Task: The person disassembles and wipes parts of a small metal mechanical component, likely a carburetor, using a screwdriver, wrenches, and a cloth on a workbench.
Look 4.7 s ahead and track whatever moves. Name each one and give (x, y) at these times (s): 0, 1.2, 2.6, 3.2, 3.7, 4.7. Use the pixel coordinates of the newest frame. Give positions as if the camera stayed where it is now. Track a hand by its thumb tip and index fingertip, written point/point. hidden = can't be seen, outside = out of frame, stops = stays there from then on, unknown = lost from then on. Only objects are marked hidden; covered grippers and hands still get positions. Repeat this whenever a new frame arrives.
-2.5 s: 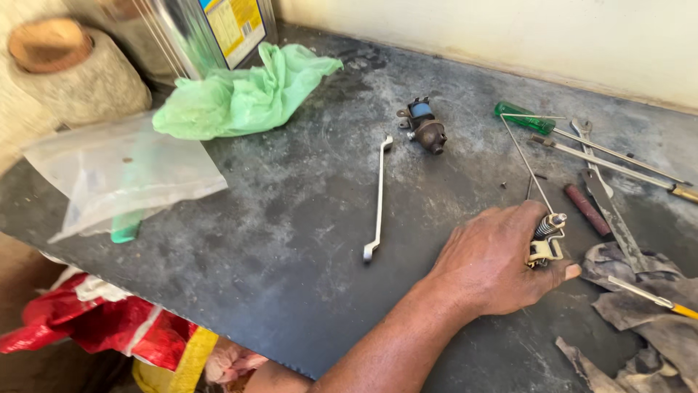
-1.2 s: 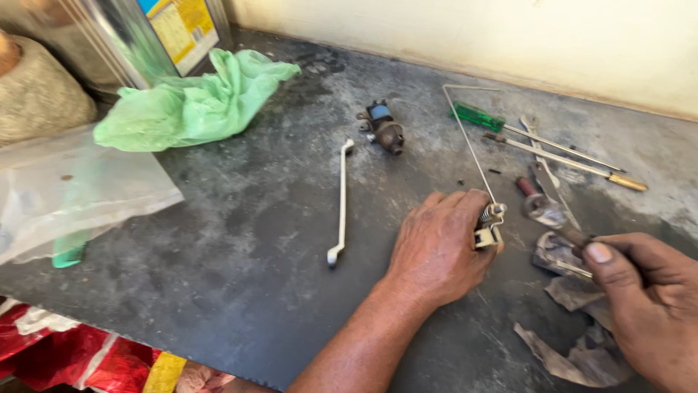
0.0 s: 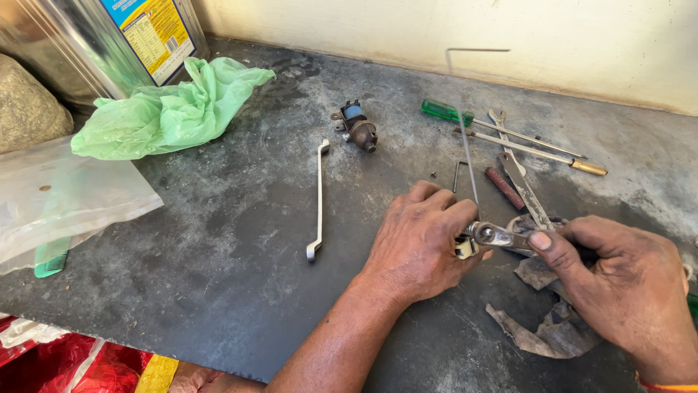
metal carburetor assembly with spring and bent rod: (466, 242) (470, 239) (474, 241) (478, 252) (466, 230) (459, 222)
dark steel ring spanner: (545, 240) (511, 316) (519, 317) (603, 220) (493, 304) (532, 262)
left hand: (490, 260)/(469, 227) (466, 242)/(464, 222) (461, 247)/(470, 226) (466, 253)/(477, 237) (462, 248)/(465, 218) (458, 235)/(459, 215)
right hand: (536, 242)/(554, 244) (521, 264)/(496, 260) (519, 266)/(493, 263) (522, 256)/(516, 238) (500, 250)/(466, 259) (491, 230)/(491, 246)

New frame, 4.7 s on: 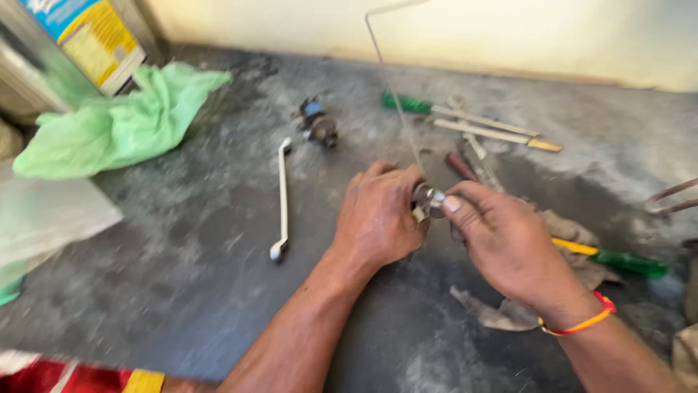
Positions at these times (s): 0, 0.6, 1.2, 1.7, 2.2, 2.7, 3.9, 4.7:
metal carburetor assembly with spring and bent rod: (420, 205) (429, 204) (421, 198) (426, 205) (423, 204) (423, 197) (431, 219) (429, 202)
dark steel ring spanner: (491, 238) (524, 218) (474, 257) (527, 219) (492, 253) (531, 224) (541, 173) (524, 220)
left hand: (420, 218)/(419, 198) (426, 210)/(422, 194) (421, 211)/(417, 190) (424, 208)/(420, 194) (430, 203)/(427, 185) (424, 198)/(426, 178) (429, 223)/(435, 205) (431, 207)/(431, 187)
right hand: (450, 210)/(453, 226) (468, 205)/(472, 205) (442, 206)/(429, 222) (471, 205)/(471, 206) (454, 209)/(456, 220) (486, 206)/(483, 201) (472, 221)/(465, 196) (467, 204)/(474, 205)

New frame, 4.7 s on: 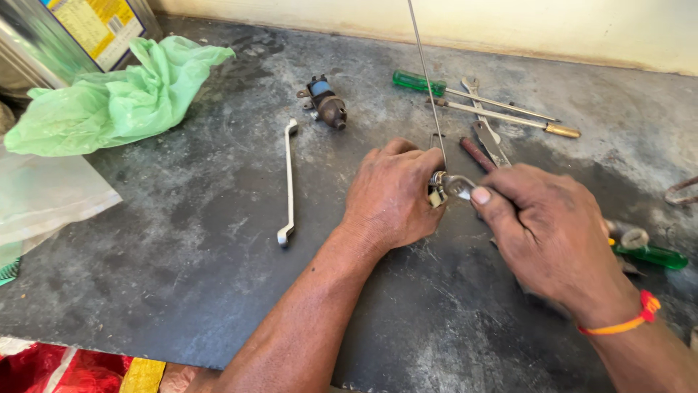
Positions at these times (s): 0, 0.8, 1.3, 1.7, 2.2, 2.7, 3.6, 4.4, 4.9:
metal carburetor assembly with spring and bent rod: (436, 191) (431, 182) (439, 193) (444, 205) (434, 191) (437, 180) (445, 206) (428, 177) (444, 207)
dark steel ring spanner: (540, 211) (472, 270) (563, 186) (566, 163) (495, 243) (455, 272) (567, 174) (519, 238) (568, 169)
left hand: (438, 196)/(438, 175) (432, 193)/(431, 169) (438, 195)/(437, 180) (436, 204)/(443, 187) (437, 189)/(437, 174) (432, 183)/(431, 162) (437, 210)/(448, 188) (432, 186)/(426, 163) (438, 211)/(446, 189)
right hand: (479, 193)/(485, 195) (464, 212)/(440, 204) (476, 205)/(482, 194) (490, 207)/(485, 191) (461, 195)/(458, 202) (479, 214)/(449, 207) (492, 205)/(490, 191) (494, 193)/(469, 207) (485, 207)/(482, 188)

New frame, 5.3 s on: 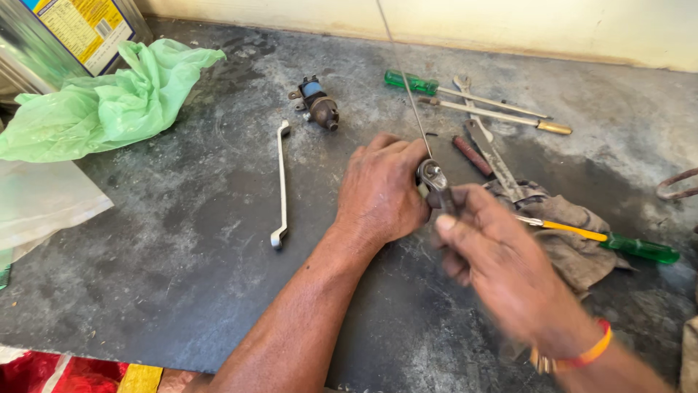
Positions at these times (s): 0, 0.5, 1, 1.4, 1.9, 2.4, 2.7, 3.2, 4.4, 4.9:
metal carburetor assembly with spring and bent rod: (423, 183) (426, 189) (432, 208) (432, 210) (419, 184) (430, 193) (431, 202) (422, 185) (432, 202) (439, 198)
dark steel ring spanner: (467, 246) (527, 219) (557, 158) (544, 165) (449, 270) (534, 203) (540, 178) (459, 261) (523, 229) (433, 280)
left hand: (420, 189)/(429, 161) (424, 193)/(423, 173) (427, 209)/(434, 190) (429, 213)/(437, 190) (416, 188)/(415, 170) (430, 195)/(430, 178) (430, 202)/(434, 183) (430, 194)/(424, 166) (435, 216)/(435, 191) (438, 200)/(440, 177)
right hand: (436, 215)/(423, 209) (482, 197)/(485, 205) (475, 208)/(473, 184) (473, 204)/(470, 181) (459, 230)/(440, 219) (474, 196)/(479, 198) (472, 197)/(469, 178) (448, 213)/(432, 210) (484, 212)/(475, 222) (459, 225)/(428, 228)

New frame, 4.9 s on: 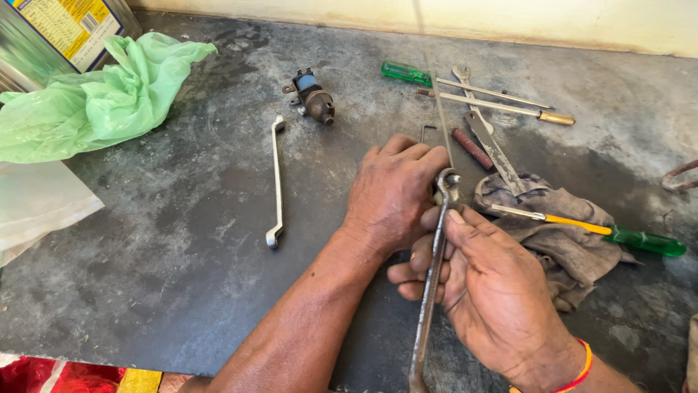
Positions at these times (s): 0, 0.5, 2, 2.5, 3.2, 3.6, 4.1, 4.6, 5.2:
metal carburetor assembly with spring and bent rod: (440, 192) (437, 192) (408, 193) (405, 198) (412, 199) (412, 199) (412, 199) (416, 197) (416, 191)
dark steel ring spanner: (433, 278) (423, 278) (573, 208) (561, 220) (557, 214) stops
metal rod with brass end: (496, 106) (496, 106) (496, 106) (496, 106) (496, 106) (491, 110) (485, 118) (423, 162) (432, 163)
left hand: (439, 194)/(440, 171) (437, 186)/(433, 170) (401, 220)/(415, 156) (388, 197)/(392, 179) (382, 159)/(371, 157) (355, 139)/(349, 143) (367, 151)/(357, 156) (397, 171)/(386, 170) (393, 168)/(384, 164)
right hand: (460, 220)/(428, 224) (462, 218)/(426, 222) (533, 207)/(528, 190) (543, 219)/(534, 204) (556, 166)/(559, 153) (540, 146)/(543, 112) (509, 148)/(516, 137) (471, 191)/(474, 178) (500, 94)/(517, 94)

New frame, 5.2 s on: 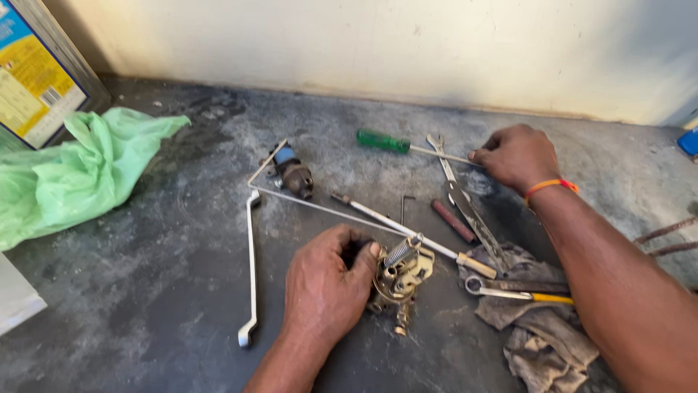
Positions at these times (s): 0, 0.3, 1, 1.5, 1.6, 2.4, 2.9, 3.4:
metal carburetor assembly with spring and bent rod: (398, 278) (399, 294) stops
small dark nut: (476, 156) (510, 145) (484, 320) (470, 317) (477, 322) (475, 337) (499, 349) (508, 361)
dirty grey cloth rag: (540, 327) (540, 327) (540, 327) (540, 327) outside (523, 374) (546, 361) (546, 365)
left hand: (373, 251)/(364, 243) (366, 230)/(361, 228) (479, 338)/(483, 308) (461, 323)/(475, 307) (463, 329)/(484, 319) (467, 331)/(480, 322) (485, 348)/(500, 349) (497, 356)/(510, 357)
right hand: (474, 158)/(489, 156) (516, 142)/(505, 142) (498, 315)/(490, 276) (515, 357)/(528, 329) (520, 372)/(517, 331) (489, 363)/(497, 346) (540, 272)/(544, 267) (541, 281)/(550, 275)

